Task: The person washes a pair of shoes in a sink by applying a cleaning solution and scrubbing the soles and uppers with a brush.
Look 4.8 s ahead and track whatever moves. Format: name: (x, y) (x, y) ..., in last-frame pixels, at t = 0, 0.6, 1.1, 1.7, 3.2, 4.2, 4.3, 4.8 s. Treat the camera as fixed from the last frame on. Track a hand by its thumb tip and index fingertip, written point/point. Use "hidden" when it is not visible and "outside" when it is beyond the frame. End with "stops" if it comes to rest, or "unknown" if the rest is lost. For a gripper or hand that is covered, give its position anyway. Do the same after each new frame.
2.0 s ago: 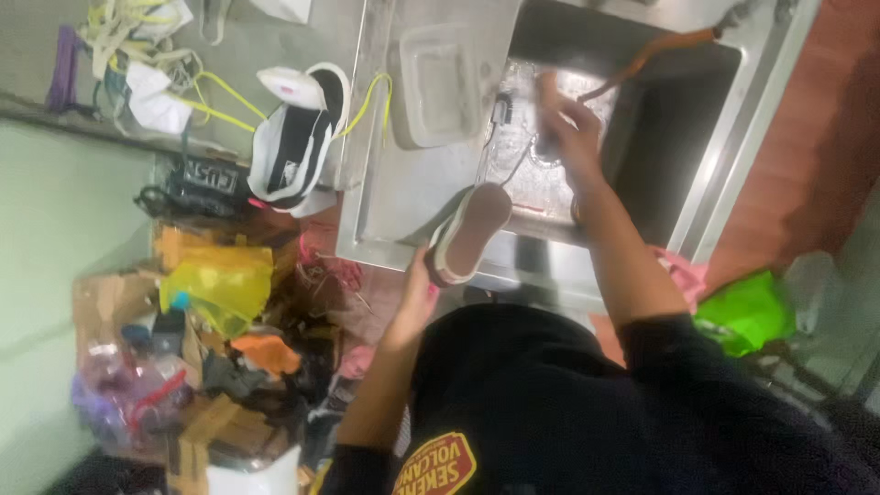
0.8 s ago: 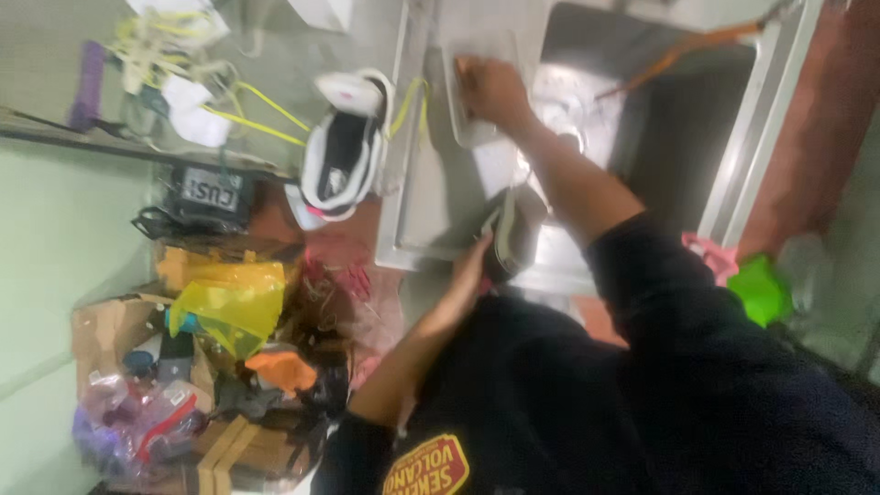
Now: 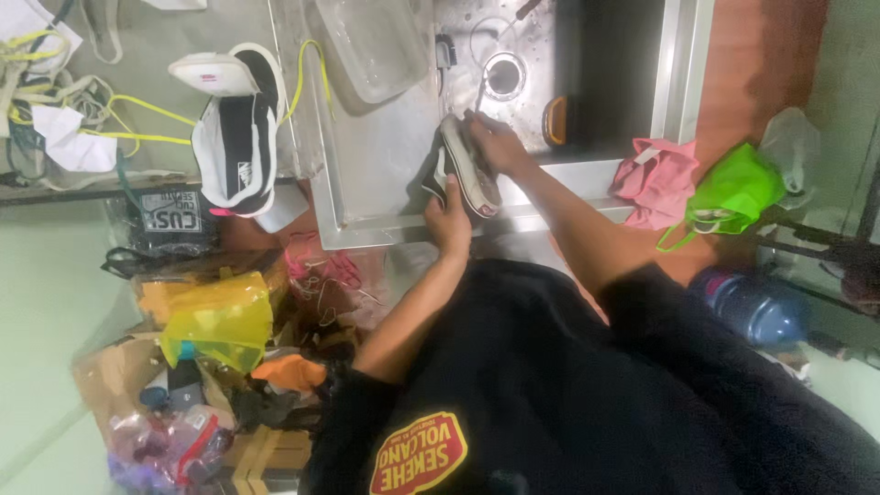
black sneaker with white rim and brown waffle sole: (462, 168) (459, 171) (467, 173) (457, 175) (463, 176) (458, 189) (454, 184) (461, 188)
wooden scrub brush: (477, 138) (502, 181) (476, 137) (496, 199) (489, 205) (481, 153) (484, 190) (489, 210)
left hand: (453, 177)/(451, 190) (455, 182)/(451, 193) (452, 186)/(449, 193) (450, 187)/(438, 205) (446, 185)/(444, 203) (439, 196)/(437, 212) (434, 193)/(436, 212) (433, 201)/(432, 217)
right hand: (466, 123)/(473, 110) (502, 197)/(491, 164) (468, 132)/(467, 112) (491, 210)/(485, 179) (489, 222)/(478, 179) (474, 143)/(479, 137) (480, 184)/(469, 179) (484, 205)/(477, 185)

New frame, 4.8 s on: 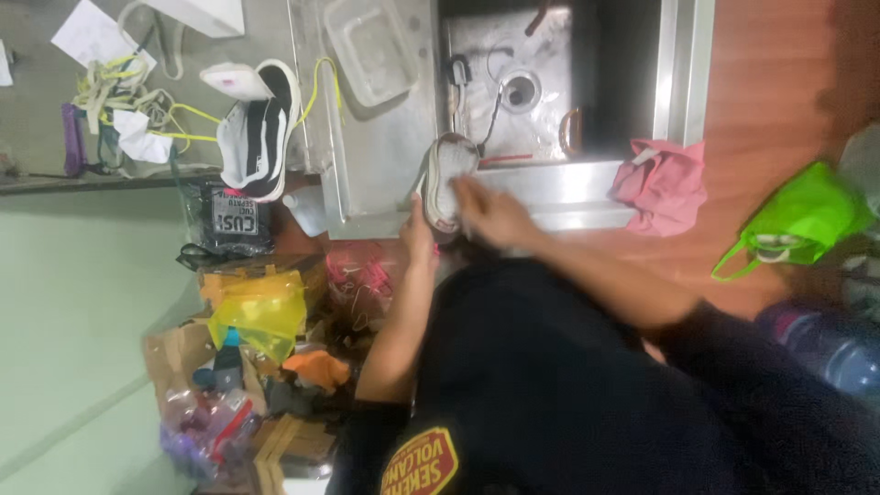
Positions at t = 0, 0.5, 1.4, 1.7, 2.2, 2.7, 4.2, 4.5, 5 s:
wooden scrub brush: (466, 201) (457, 158) (460, 174) (439, 152) (461, 177) (479, 221) (460, 146) (457, 157) (452, 141)
left hand: (415, 192)/(424, 212) (419, 187)/(430, 208) (427, 172)/(426, 190) (422, 177)/(422, 191) (417, 175)/(419, 192) (432, 195)/(428, 207) (422, 207)/(433, 208) stops
right hand: (454, 193)/(461, 179) (448, 163)/(461, 138) (458, 189)/(444, 155) (443, 178)/(427, 129) (457, 190)/(445, 162) (478, 234)/(479, 193) (449, 138)/(459, 125) (451, 157)/(459, 139) (441, 133)/(453, 120)

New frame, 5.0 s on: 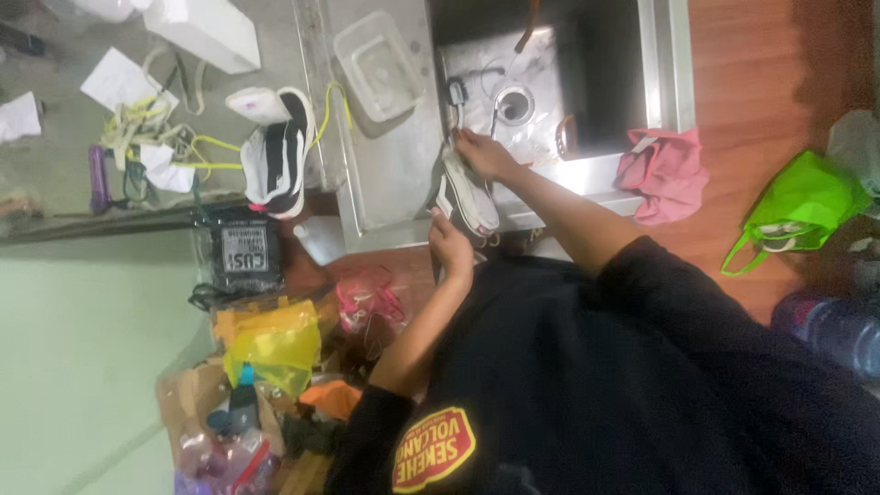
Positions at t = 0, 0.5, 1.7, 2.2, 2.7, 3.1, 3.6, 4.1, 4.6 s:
black sneaker with white rim and brown waffle sole: (465, 191) (459, 192) (460, 188) (452, 197) (445, 216) (450, 212) (446, 218) (452, 211) (452, 205)
wooden scrub brush: (463, 147) (464, 160) (481, 156) (466, 204) (475, 178) (480, 148) (474, 142) (469, 147) (473, 158)
left hand: (434, 212)/(444, 212) (427, 211)/(434, 212) (427, 204)/(432, 233) (424, 226)/(431, 239) (425, 227)/(432, 225) (423, 230)/(430, 239) (403, 229)/(413, 234) (420, 228)/(424, 237) (418, 218)/(423, 220)
right hand: (453, 139)/(462, 129) (455, 156)/(459, 144) (469, 150)/(476, 155) (449, 205)/(450, 206) (460, 182)/(470, 186) (462, 147)/(473, 160) (455, 145)/(462, 146) (462, 161)/(461, 143) (462, 161)/(463, 151)

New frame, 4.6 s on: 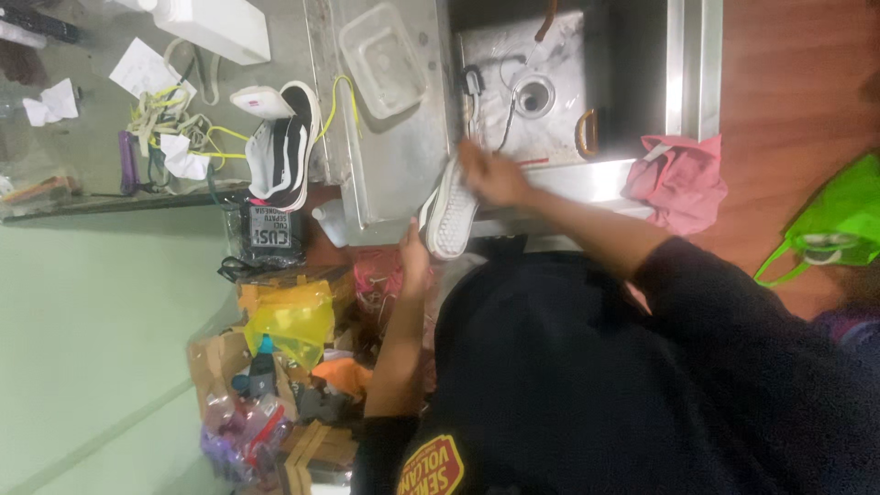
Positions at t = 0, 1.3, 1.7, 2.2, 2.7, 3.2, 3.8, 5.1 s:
black sneaker with white rim and brown waffle sole: (450, 208) (452, 204) (459, 191) (464, 190) (455, 185) (458, 189) stops
wooden scrub brush: (470, 162) (456, 176) (464, 202) (472, 162) (466, 187) (475, 210) (465, 180) (466, 214)
left hand: (413, 220)/(421, 220) (415, 217)/(421, 222) (423, 205)/(433, 212) (433, 210)/(447, 211) (425, 205)/(437, 207) (426, 209)/(437, 212) stops
right hand: (456, 166)/(463, 154) (446, 194)/(451, 183) (454, 218)/(462, 183) (456, 159)/(472, 144) (443, 185)/(456, 171) (461, 221)/(473, 191) (449, 179)/(463, 165) (454, 225)/(466, 196)

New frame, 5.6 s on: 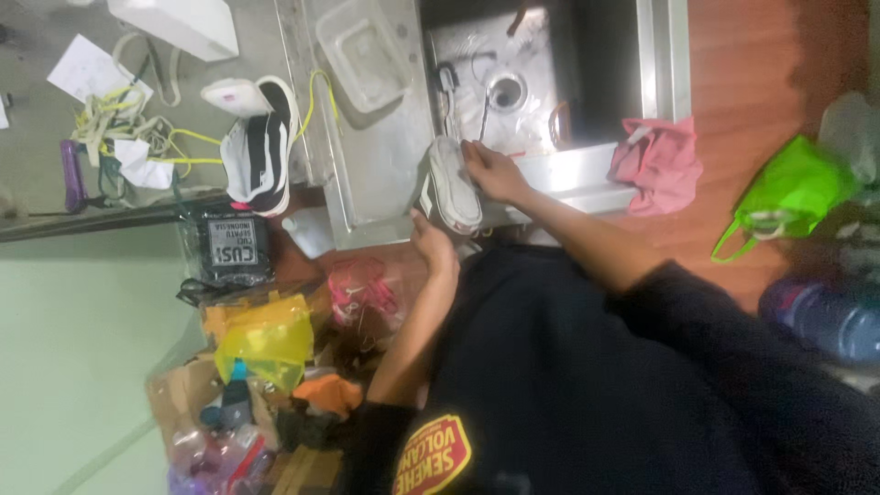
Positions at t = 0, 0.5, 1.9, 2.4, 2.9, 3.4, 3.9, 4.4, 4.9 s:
black sneaker with white rim and brown waffle sole: (450, 187) (444, 184) (446, 191) (449, 201) (443, 206) (434, 219) (433, 209) (437, 200) (438, 192)
wooden scrub brush: (472, 157) (464, 171) (460, 167) (447, 178) (456, 230) (457, 166) (458, 127) (445, 157) (489, 113)
left hand: (412, 208)/(423, 215) (410, 208)/(425, 216) (411, 225)/(423, 231) (414, 222)/(428, 229) (413, 237)/(418, 240) (412, 248)/(407, 250) (398, 236)/(405, 252) (400, 211)/(408, 226) (396, 216)/(415, 224)
right hand: (464, 157)/(472, 140) (447, 179)/(453, 161) (447, 176)/(462, 147) (434, 185)/(442, 155) (437, 256)/(445, 209) (444, 151)/(451, 159) (446, 132)/(451, 141) (440, 165)/(438, 140) (478, 109)/(493, 114)

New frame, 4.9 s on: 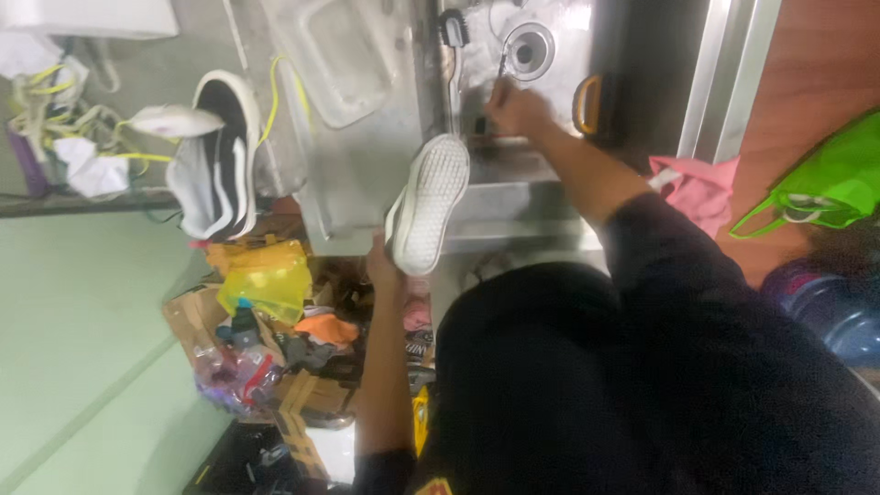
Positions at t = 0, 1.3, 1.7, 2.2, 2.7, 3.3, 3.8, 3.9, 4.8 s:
black sneaker with white rim and brown waffle sole: (428, 205) (424, 230) (424, 225) (426, 207) (424, 207) (402, 216) (421, 204) (418, 208) (426, 220)
wooden scrub brush: (499, 100) hidden (547, 107) stops
red toothbrush: hidden (541, 49) (549, 43) (554, 48) (493, 4) (360, 73) (453, 185) (461, 169) (469, 178)
left hand: (379, 234)/(400, 240) (373, 238)/(398, 231) (372, 237)/(396, 231) (371, 229)/(393, 221) (362, 240)/(394, 218) (337, 217)/(378, 219) (366, 204)/(390, 210) (365, 208)/(392, 212) (375, 230)/(399, 230)
right hand: (484, 104)/(505, 101) (536, 0)/(539, 11) (536, 7)/(536, 19) (558, 56)/(553, 59) (486, 26)/(483, 20) (372, 74)/(379, 76) (450, 173)/(462, 184) (456, 162)/(468, 173) (455, 178)/(480, 192)

